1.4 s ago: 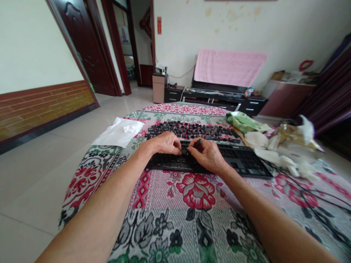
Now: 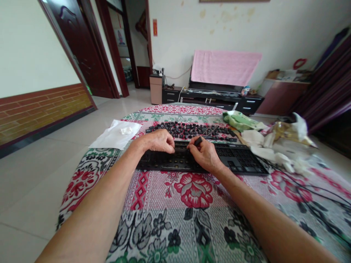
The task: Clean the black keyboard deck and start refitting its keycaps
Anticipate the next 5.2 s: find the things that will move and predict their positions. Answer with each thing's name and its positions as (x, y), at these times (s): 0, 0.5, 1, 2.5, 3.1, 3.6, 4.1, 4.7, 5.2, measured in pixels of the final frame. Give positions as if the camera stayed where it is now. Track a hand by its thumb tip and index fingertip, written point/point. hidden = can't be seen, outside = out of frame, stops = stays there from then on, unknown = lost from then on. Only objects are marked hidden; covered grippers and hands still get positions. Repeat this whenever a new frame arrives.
black-handled wire keycap puller: (197, 142) (201, 140) (200, 140) (200, 140) (210, 142) (213, 142) stops
black keycap: (175, 150) (162, 132) hidden hidden hidden hidden hidden hidden hidden
left hand: (172, 152)/(172, 152) (161, 134)/(161, 135) (166, 138)/(167, 137) (177, 142)/(178, 144) (179, 148)/(183, 146) (187, 145)/(181, 145) (187, 145)/(182, 145) (186, 145)/(185, 145) (186, 145)/(186, 145)
right hand: (190, 146)/(190, 146) (193, 141)/(194, 142) (193, 141)/(193, 142) (193, 143)/(192, 145) (203, 145)/(202, 145) (206, 145)/(205, 145) stops

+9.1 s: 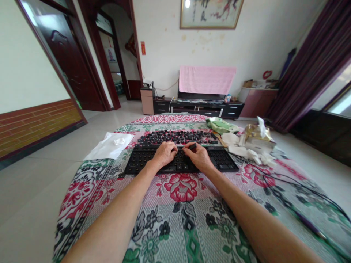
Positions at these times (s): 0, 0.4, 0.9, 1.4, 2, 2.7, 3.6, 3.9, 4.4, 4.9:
black-handled wire keycap puller: (191, 147) (189, 146) (188, 153) (188, 156) (188, 158) (187, 158) (194, 148) stops
black keycap: hidden hidden hidden hidden hidden (180, 166) (184, 154) (183, 154) (169, 140) hidden
left hand: (175, 152)/(177, 153) (175, 152)/(177, 153) (175, 151)/(177, 153) (175, 151)/(176, 154) (175, 151)/(177, 154) (175, 151)/(177, 154) (182, 155)/(182, 154) (181, 157)/(182, 156) (168, 143)/(168, 141) (176, 143)/(176, 141)
right hand: (185, 149)/(186, 148) (184, 150)/(185, 147) (182, 159)/(182, 157) (182, 163)/(181, 162) (182, 163)/(181, 163) (182, 165)/(180, 165) (187, 151)/(189, 149) stops

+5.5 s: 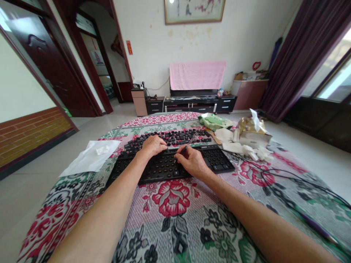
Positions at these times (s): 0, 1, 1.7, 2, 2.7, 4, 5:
left hand: (166, 147)/(166, 146) (166, 147)/(166, 147) (166, 147)/(165, 149) (166, 147)/(166, 147) (165, 149)/(167, 151) (163, 149)/(165, 151) (159, 153)/(162, 154)

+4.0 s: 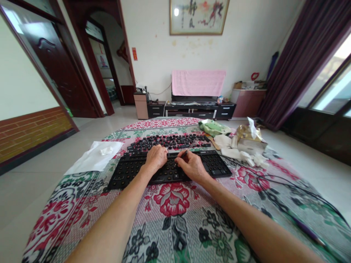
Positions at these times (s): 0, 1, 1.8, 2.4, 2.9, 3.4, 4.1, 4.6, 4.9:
black-handled wire keycap puller: (184, 155) (184, 154) (184, 155) (184, 161) (184, 162) (183, 162) (183, 165) (183, 163) (186, 159)
left hand: (165, 152)/(166, 153) (160, 156)/(163, 157) (161, 156)/(163, 157) (160, 156)/(163, 157) (161, 156)/(163, 157) (160, 156)/(163, 157) (160, 156)/(163, 157) (172, 159)/(171, 157) (172, 159)/(171, 157)
right hand: (178, 158)/(178, 158) (178, 158)/(179, 158) (177, 158)/(178, 158) (177, 168)/(178, 167) (177, 170)/(178, 168) (176, 169)/(177, 168) (177, 172)/(177, 173) (177, 170)/(177, 170) (179, 163)/(181, 164)

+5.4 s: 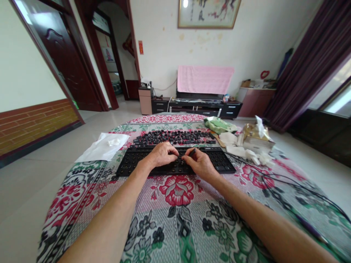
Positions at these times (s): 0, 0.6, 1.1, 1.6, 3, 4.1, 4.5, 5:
black-handled wire keycap puller: (191, 153) (192, 152) (193, 151) (200, 148) (197, 153) (196, 156) (195, 157) (194, 158)
black keycap: (180, 158) (177, 157) (172, 155) hidden hidden hidden hidden hidden
left hand: (176, 157)/(178, 156) (175, 159)/(175, 158) (172, 157)/(171, 157) (175, 143)/(173, 145) (179, 152)/(179, 150) stops
right hand: (184, 156)/(187, 157) (185, 157)/(186, 157) (185, 155)/(186, 156) (193, 150)/(194, 150) (190, 157)/(191, 158) (189, 163)/(189, 162) (189, 165)/(189, 165) (188, 166)/(188, 166)

